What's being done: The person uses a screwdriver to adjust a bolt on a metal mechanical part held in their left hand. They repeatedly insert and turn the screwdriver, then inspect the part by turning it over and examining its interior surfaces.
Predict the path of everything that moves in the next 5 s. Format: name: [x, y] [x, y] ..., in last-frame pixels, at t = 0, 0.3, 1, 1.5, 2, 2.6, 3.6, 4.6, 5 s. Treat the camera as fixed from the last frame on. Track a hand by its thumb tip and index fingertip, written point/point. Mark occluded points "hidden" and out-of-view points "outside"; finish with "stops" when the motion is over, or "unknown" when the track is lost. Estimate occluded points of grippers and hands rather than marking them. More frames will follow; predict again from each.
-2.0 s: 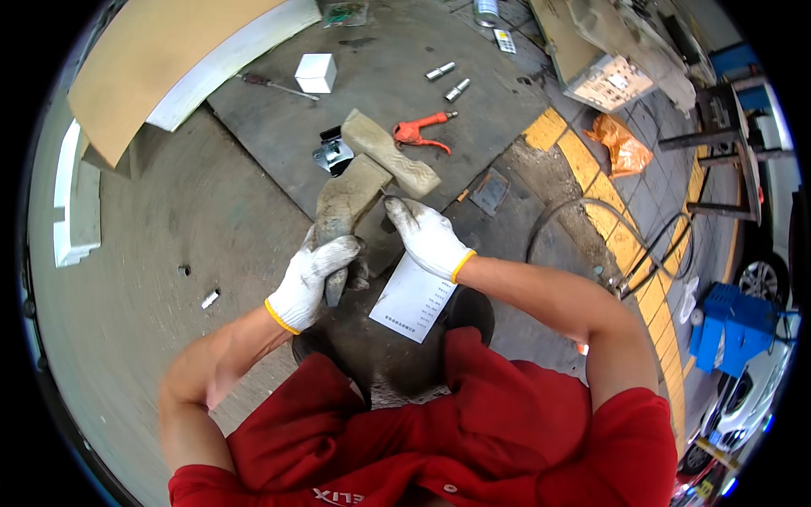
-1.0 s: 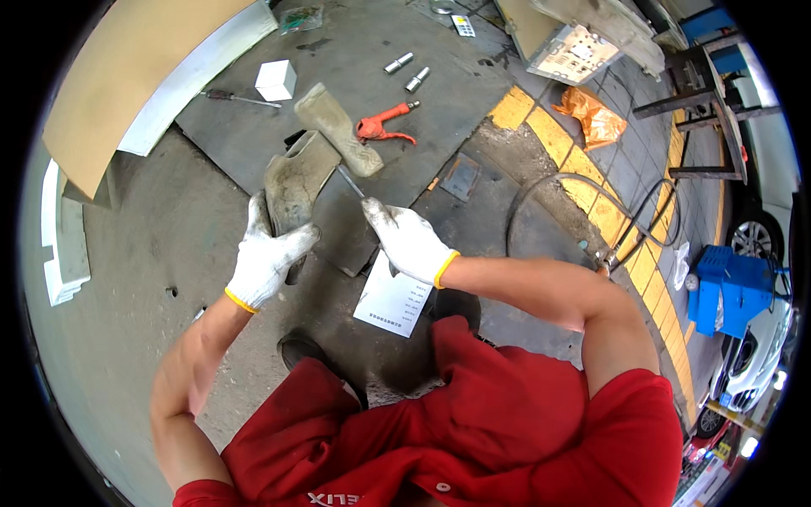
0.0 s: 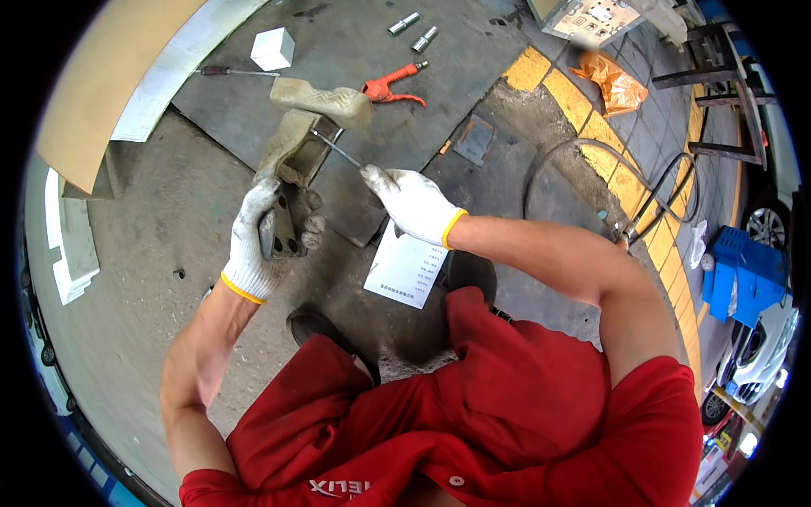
silver wrench: [347, 156] [348, 156] [355, 150] [351, 157] [345, 165] [355, 152] [352, 156] [357, 146] [360, 142]
left hand: [267, 182]/[299, 179] [270, 182]/[298, 182] [305, 190]/[283, 172] [300, 197]/[296, 190] [299, 192]/[305, 191] [280, 181]/[299, 178] [298, 186]/[307, 182] [309, 188]/[295, 178] [306, 178]/[305, 177]
right hand: [364, 170]/[374, 190] [364, 172]/[381, 193] [367, 162]/[388, 201] [365, 167]/[384, 205] [358, 174]/[382, 211] [369, 164]/[388, 197] [365, 169]/[392, 204] [370, 162]/[393, 203] [371, 161]/[399, 196]

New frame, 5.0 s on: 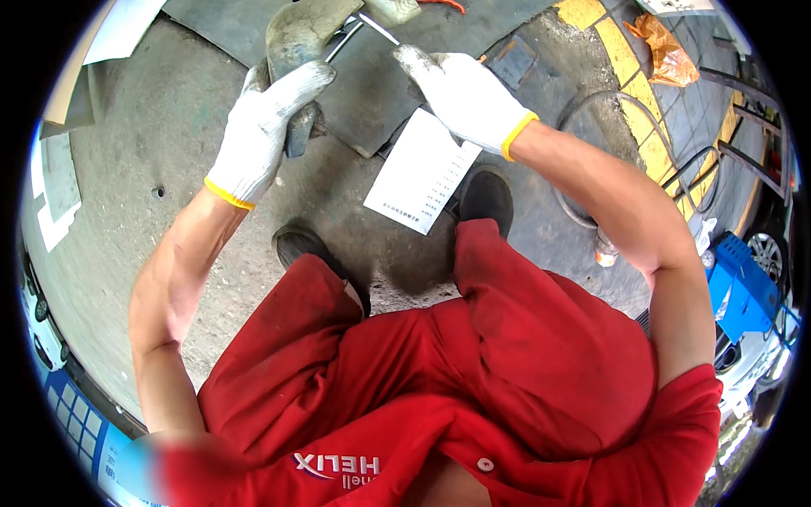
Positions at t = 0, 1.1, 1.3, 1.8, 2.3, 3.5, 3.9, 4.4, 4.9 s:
dusty metal engine mount bracket: [319, 25] [312, 39] [316, 41] [316, 38] [312, 38] [302, 39] [294, 51] [343, 96] [339, 93]
silver wrench: [387, 34] [376, 48] [379, 53] [376, 53] [373, 57] [369, 103] [415, 73] [388, 114] [399, 110]
left hand: [313, 67]/[310, 68] [299, 73]/[310, 81] [307, 78]/[313, 85] [307, 74]/[313, 83] [291, 76]/[309, 80] [305, 96]/[270, 73] [296, 113]/[236, 69] [321, 125]/[289, 91] [347, 138]/[310, 86]
right hand: [399, 56]/[423, 104] [395, 63]/[419, 113] [393, 71]/[427, 115] [394, 68]/[424, 122] [389, 72]/[415, 120] [395, 120]/[426, 165] [446, 104]/[462, 145] [416, 128]/[440, 158] [425, 121]/[447, 157]

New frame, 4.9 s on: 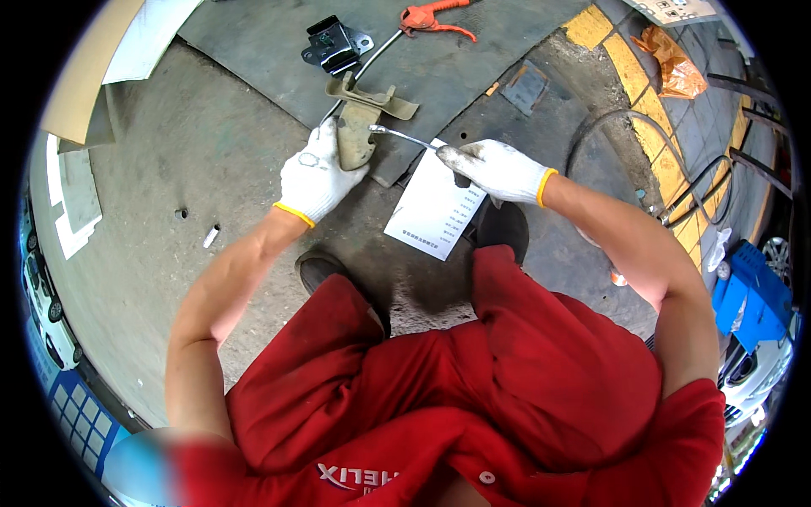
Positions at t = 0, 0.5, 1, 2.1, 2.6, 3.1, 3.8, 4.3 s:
dusty metal engine mount bracket: [359, 122] [355, 119] [357, 116] [333, 117] [341, 118] [350, 122] [366, 123] [352, 124]
silver wrench: [417, 141] [431, 166] [507, 92] [407, 137] [385, 123] [394, 128] [402, 124] [391, 128]
white and blue printed paper sheet: [436, 203] [435, 203] [448, 184] outside stops
left hand: [367, 166]/[330, 116] [362, 164]/[327, 113] [360, 162]/[326, 114] [339, 167]/[324, 122] [352, 168]/[333, 132] [366, 169]/[328, 128] [373, 171]/[329, 130] [363, 171]/[320, 135]
right hand: [442, 152]/[465, 185] [460, 172]/[458, 140] [511, 130]/[505, 128] [436, 157]/[444, 152] [407, 135]/[415, 135] [414, 137]/[420, 140] [421, 137]/[429, 138] [412, 140]/[418, 140]

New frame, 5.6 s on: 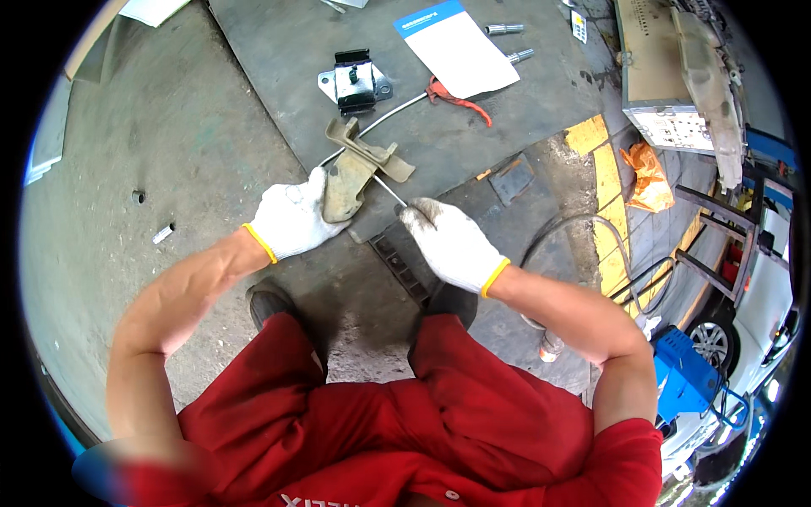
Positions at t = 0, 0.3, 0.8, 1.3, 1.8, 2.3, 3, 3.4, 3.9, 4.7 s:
dusty metal engine mount bracket: [352, 174] [336, 170] [344, 166] [347, 172] [334, 165] [337, 165] [337, 165] [335, 165] [346, 164] [335, 161]
silver wrench: [393, 194] [376, 195] [381, 185] [390, 192] [377, 186] [377, 179] [382, 185] [377, 175] [393, 180] [374, 176]
left hand: [340, 224]/[308, 171] [334, 222]/[298, 165] [337, 220]/[303, 161] [341, 221]/[310, 164] [332, 217]/[301, 166] [338, 217]/[304, 166] [337, 217]/[299, 157] [338, 215]/[303, 161] [346, 213]/[312, 173] [337, 214]/[298, 157]
right hand: [404, 211]/[405, 215] [393, 214]/[398, 207] [396, 203]/[396, 215] [402, 214]/[407, 212] [396, 204]/[397, 203] [390, 206]/[395, 201] [400, 203]/[397, 194] [399, 192]/[396, 192] [402, 199]/[408, 199] [393, 196]/[390, 192]

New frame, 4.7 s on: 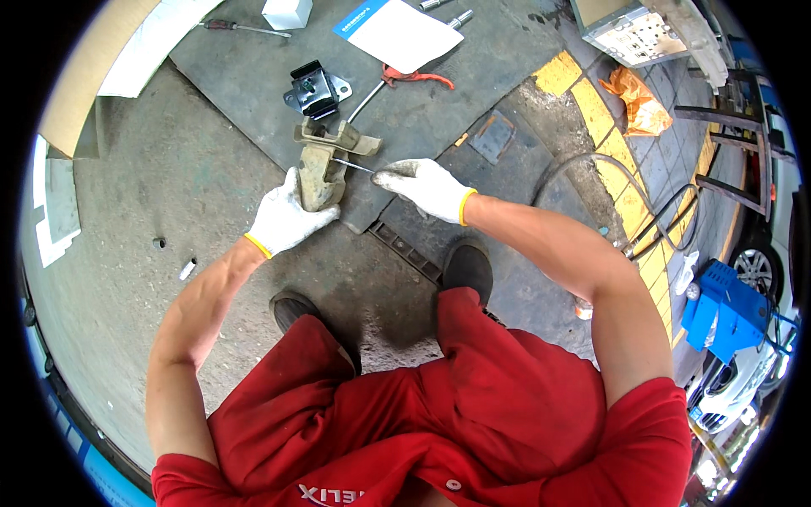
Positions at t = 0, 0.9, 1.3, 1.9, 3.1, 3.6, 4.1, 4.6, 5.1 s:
left hand: [336, 211]/[293, 170] [332, 212]/[294, 172] [330, 211]/[296, 172] [334, 211]/[301, 176] [349, 208]/[307, 178] [342, 215]/[314, 180] [336, 216]/[308, 180] [340, 227]/[297, 193] [341, 211]/[295, 171]
right hand: [378, 181]/[381, 180] [365, 185]/[374, 198] [367, 177]/[377, 197] [371, 177]/[389, 186] [386, 179]/[384, 165] [382, 187]/[376, 176] [385, 183]/[375, 179] [387, 188]/[381, 179] [396, 186]/[388, 174]

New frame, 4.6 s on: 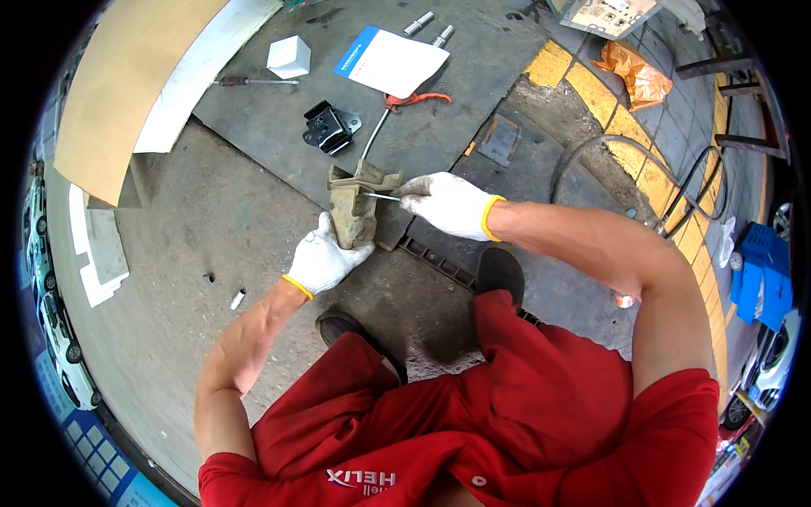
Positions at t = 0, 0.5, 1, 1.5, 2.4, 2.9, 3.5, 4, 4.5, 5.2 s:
dusty metal engine mount bracket: [354, 205] [351, 188] [341, 184] [351, 196] [348, 194] [337, 180] [343, 183] [368, 208] [338, 192] [339, 186]
silver wrench: [387, 198] [389, 196] [381, 182] [389, 189] [382, 193] [376, 178] [388, 179] [401, 198] [386, 183] [377, 182]
left hand: [371, 247]/[329, 221] [369, 232]/[324, 202] [364, 228]/[337, 196] [370, 240]/[333, 211] [370, 239]/[324, 212] [360, 227]/[336, 196] [365, 230]/[328, 201] [379, 250]/[336, 219] [358, 236]/[332, 208] [358, 232]/[342, 197]
right hand: [404, 205]/[400, 198] [409, 202]/[403, 193] [405, 191]/[400, 183] [409, 198]/[405, 188] [404, 197]/[397, 188] [403, 190]/[396, 178] [409, 188]/[404, 179] [417, 203]/[410, 196] [412, 192]/[403, 183] [402, 191]/[394, 179]

